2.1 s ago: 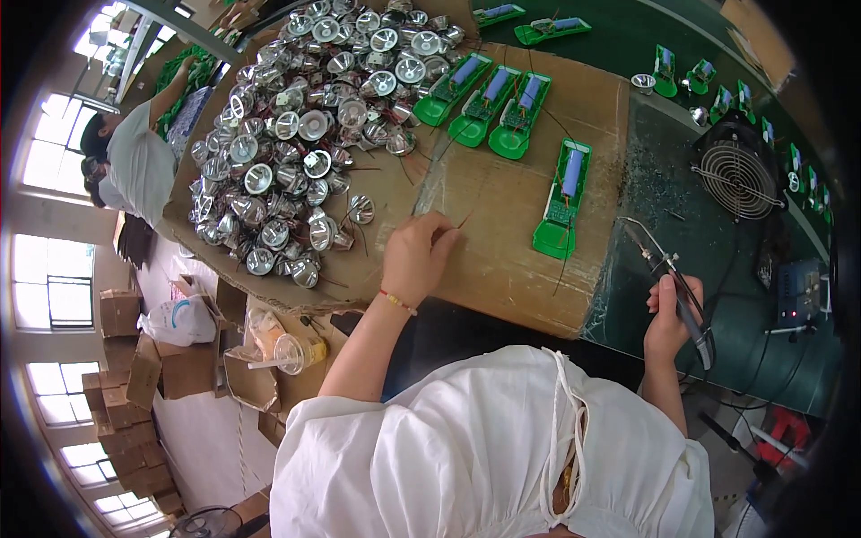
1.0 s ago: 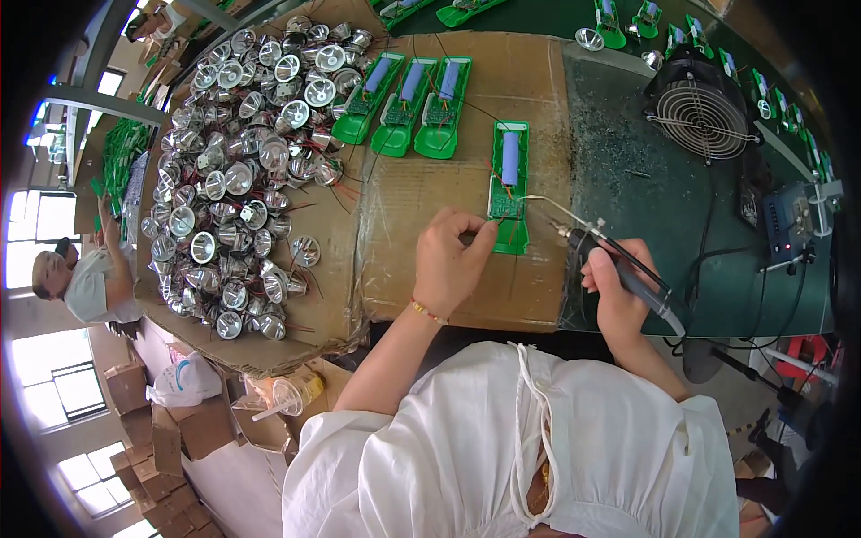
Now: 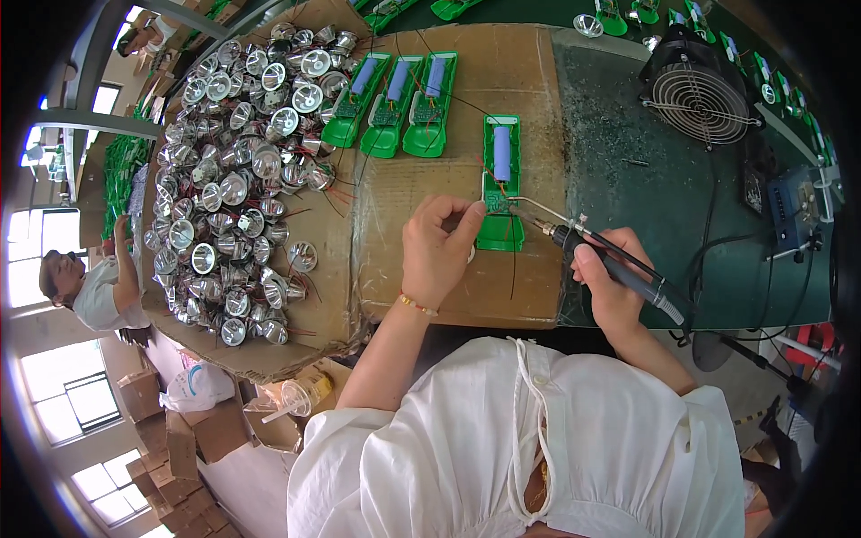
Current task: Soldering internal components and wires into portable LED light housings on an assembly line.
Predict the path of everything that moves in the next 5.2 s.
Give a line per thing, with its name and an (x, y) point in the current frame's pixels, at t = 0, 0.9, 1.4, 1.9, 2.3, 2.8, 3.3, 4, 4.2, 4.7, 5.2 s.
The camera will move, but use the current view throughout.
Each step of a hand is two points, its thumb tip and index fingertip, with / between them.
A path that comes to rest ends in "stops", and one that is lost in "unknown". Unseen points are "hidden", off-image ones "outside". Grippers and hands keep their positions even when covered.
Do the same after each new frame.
soldering iron with solder feeder: (612, 266) (627, 254) (649, 245) (644, 242) (659, 234) (663, 234) (663, 239) (603, 268) (604, 269) (611, 270) (618, 271)
green lamp housing with battery: (502, 183) (502, 183) (539, 100) (580, 2) stops
green lamp housing with battery: (430, 104) (430, 104) (430, 104) (439, 94) (478, 171) (490, 185) stops
silver reflector with wires: hidden hidden (533, 171) (542, 7) stops
left hand: (478, 205)/(470, 213) (485, 214)/(475, 224) (517, 138)/(509, 141) (453, 115)/(419, 118) (504, 236)/(482, 244) (342, 179)/(344, 177) (356, 195)/(362, 194) (485, 227)/(477, 229) stops
right hand: (581, 247)/(588, 240) (602, 233)/(608, 232) (624, 224)/(632, 225) (616, 220)/(623, 220) (634, 205)/(635, 209) (636, 205)/(638, 207) (636, 210)/(639, 211) (566, 253)/(581, 249) (568, 254)/(581, 252) (577, 254)/(588, 249) (588, 254)/(596, 247)

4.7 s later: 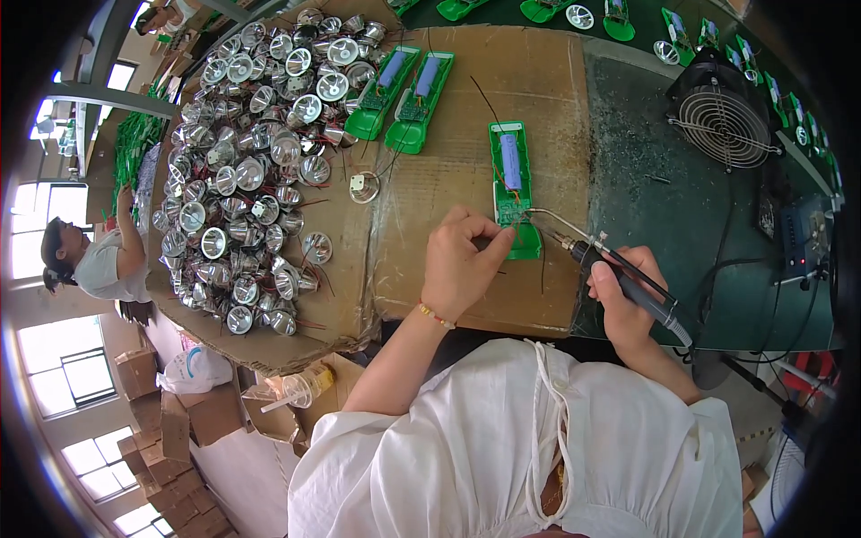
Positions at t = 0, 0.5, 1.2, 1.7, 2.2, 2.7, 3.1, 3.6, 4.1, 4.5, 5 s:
soldering iron with solder feeder: (628, 284) (635, 286) (648, 291) (625, 285) (626, 271) (629, 246) (643, 267) (660, 264) (676, 265) (666, 276) (670, 269)
green lamp housing with battery: (513, 188) (513, 188) (513, 188) (513, 188) (513, 188) (513, 188) (513, 188) (513, 188) (501, 189) outside outside
silver reflector with wires: hidden hidden (472, 266) (489, 278) (494, 278) (496, 277) (494, 276) (494, 274) (495, 285) (526, 29) (553, 14)
left hand: (508, 231)/(499, 234) (508, 232)/(500, 236) (464, 231)/(460, 219) (506, 225)/(495, 230) (510, 224)/(496, 231) (511, 222)/(497, 234) (509, 220)/(494, 234) (506, 221)/(492, 235) (486, 246)/(477, 257) (520, 7)/(512, 12) (584, 11)/(570, 10)
right hand: (597, 266)/(607, 261) (607, 266)/(616, 260) (620, 269)/(631, 265) (591, 264)/(604, 261) (592, 250)/(602, 248) (597, 226)/(604, 236) (615, 246)/(622, 244) (634, 242)/(639, 240) (653, 241)/(660, 242) (630, 251)/(641, 249) (635, 249)/(653, 244)

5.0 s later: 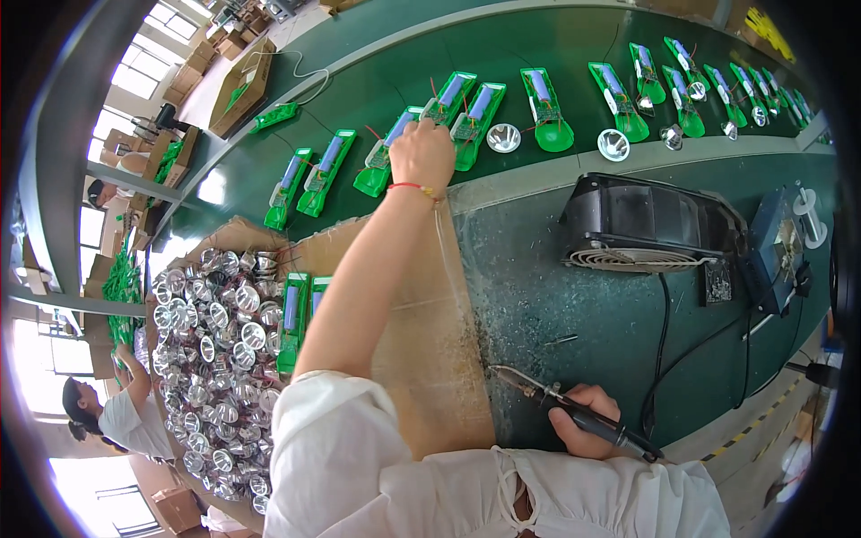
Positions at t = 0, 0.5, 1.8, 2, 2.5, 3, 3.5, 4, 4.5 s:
soldering iron with solder feeder: (589, 418) (594, 397) (593, 401) (594, 398) (606, 391) (562, 465) (530, 477) (540, 478) (540, 475)
green lamp housing with battery: (448, 101) (452, 123) (452, 123) (452, 123) (452, 123) hidden hidden hidden hidden
green lamp housing with battery: (475, 125) (415, 321) (419, 320) (417, 328) (439, 412) stops
silver reflector with wires: (404, 198) (426, 164) (426, 164) (426, 164) (426, 164) hidden hidden hidden hidden
left hand: (453, 140)/(439, 145) (409, 373)/(404, 380) (408, 252)/(399, 252) (411, 266)/(407, 253) (327, 390)/(302, 387) (392, 447)/(392, 443) (425, 436)/(423, 436) stops
right hand: (549, 412)/(567, 401) (563, 389)/(574, 384) (557, 387)/(568, 384) (559, 384)/(568, 379) (573, 374)/(578, 369) (528, 457)/(540, 446) (497, 470)/(511, 464) (503, 468)/(518, 458) (502, 466)/(517, 458)

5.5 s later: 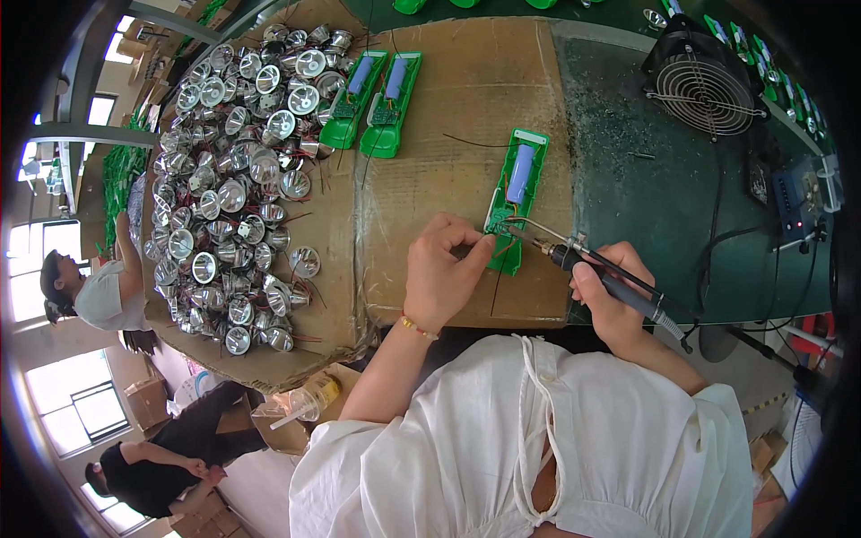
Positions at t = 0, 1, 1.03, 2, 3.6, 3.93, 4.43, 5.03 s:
soldering iron with solder feeder: (609, 282) (620, 286) (620, 286) (629, 285) (657, 256) (667, 252) (669, 251) (661, 259)
green lamp housing with battery: (515, 200) (515, 200) (515, 200) (515, 200) outside outside stops
green lamp housing with battery: outside outside outside outside outside outside (483, 77) (451, 60)
green lamp housing with battery: outside outside outside outside outside outside (433, 78) (409, 87)
silver reflector with wires: hidden hidden hidden hidden (404, 4) outside stops
left hand: (487, 238)/(481, 240) (487, 238)/(481, 241) (487, 238)/(481, 241) (487, 237)/(480, 240) outside outside (450, 101)/(447, 102) (575, 2)/(565, 2)
right hand: (577, 266)/(589, 262) (589, 267)/(598, 264) (588, 267)/(598, 265) (599, 268)/(606, 263) (628, 237)/(638, 240) (646, 229)/(651, 234) (639, 227)/(645, 225) (625, 227)/(632, 228)

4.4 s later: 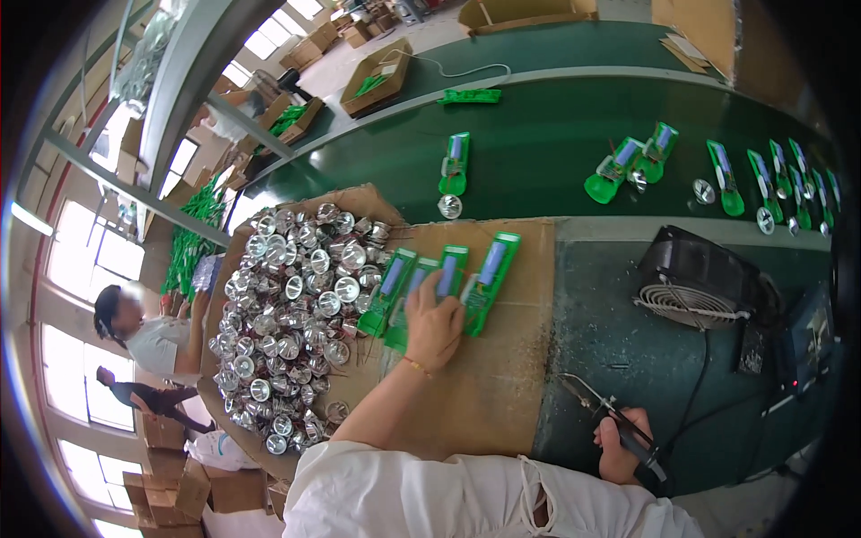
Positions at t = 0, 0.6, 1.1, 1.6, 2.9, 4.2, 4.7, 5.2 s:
soldering iron with solder feeder: (630, 438) (621, 445) (634, 423) (641, 427) (564, 460) (571, 468) (580, 470) (633, 451)
green lamp housing with battery: (613, 169) (613, 169) (487, 377) (496, 383) (496, 383) (496, 383) (496, 383) (499, 373)
green lamp housing with battery: (488, 282) (464, 259) stops
silver reflector with wires: hidden hidden hidden (329, 350) hidden (467, 453) (467, 452) (475, 448)
left hand: (459, 306)/(456, 305) (584, 180)/(576, 178) (463, 411)/(458, 411) (359, 345)/(353, 353) (472, 416)/(471, 417) (484, 421)/(478, 420) (482, 419)/(475, 422) (482, 407)/(477, 409)
right hand: (604, 419)/(612, 416) (588, 421)/(598, 419) (617, 399)/(620, 400) (619, 397)/(623, 398) (537, 445)/(550, 441) (544, 449)/(556, 447) (556, 450)/(569, 446) (612, 428)/(621, 425)

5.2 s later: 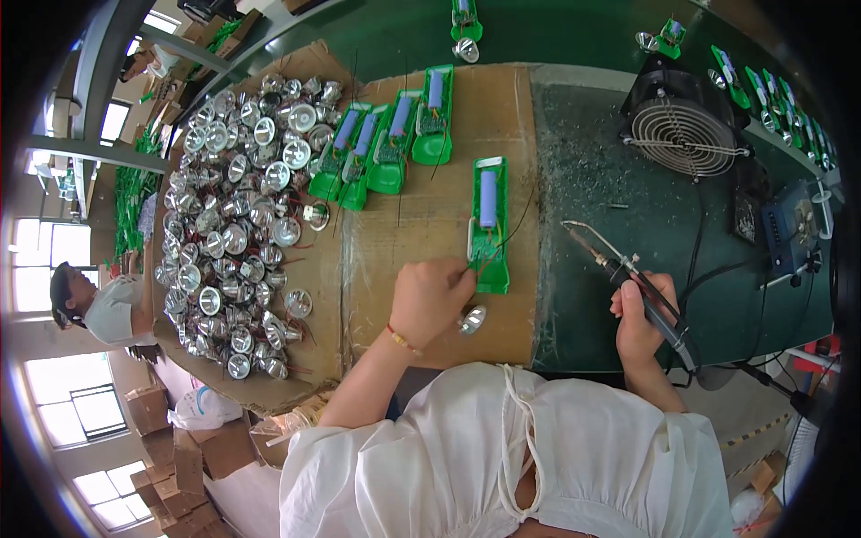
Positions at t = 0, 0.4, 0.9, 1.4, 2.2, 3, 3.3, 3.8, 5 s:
soldering iron with solder feeder: (652, 309) (641, 312) (655, 297) (655, 292) (653, 284) (638, 295) (637, 294) (655, 283) (675, 272)
green lamp housing with battery: (488, 225) (572, 31) stops
green lamp housing with battery: (433, 114) (433, 114) (472, 206) (482, 226) stops
silver reflector with wires: (471, 319) (558, 68) stops
empty green plastic shell: outside outside outside outside outside outside (463, 1) outside hidden
left hand: (472, 266)/(466, 272) (517, 39)/(503, 37) (494, 170)/(478, 152) (299, 214)/(286, 209) outside outside (437, 9)/outside outside (452, 287)/(446, 267)
right hand: (626, 282)/(634, 280) (608, 284)/(620, 285) (631, 264)/(635, 266) (633, 258)/(634, 263) (627, 264)/(638, 259) (611, 285)/(629, 273) (614, 285)/(631, 275) (639, 266)/(643, 261) (653, 243)/(654, 237)

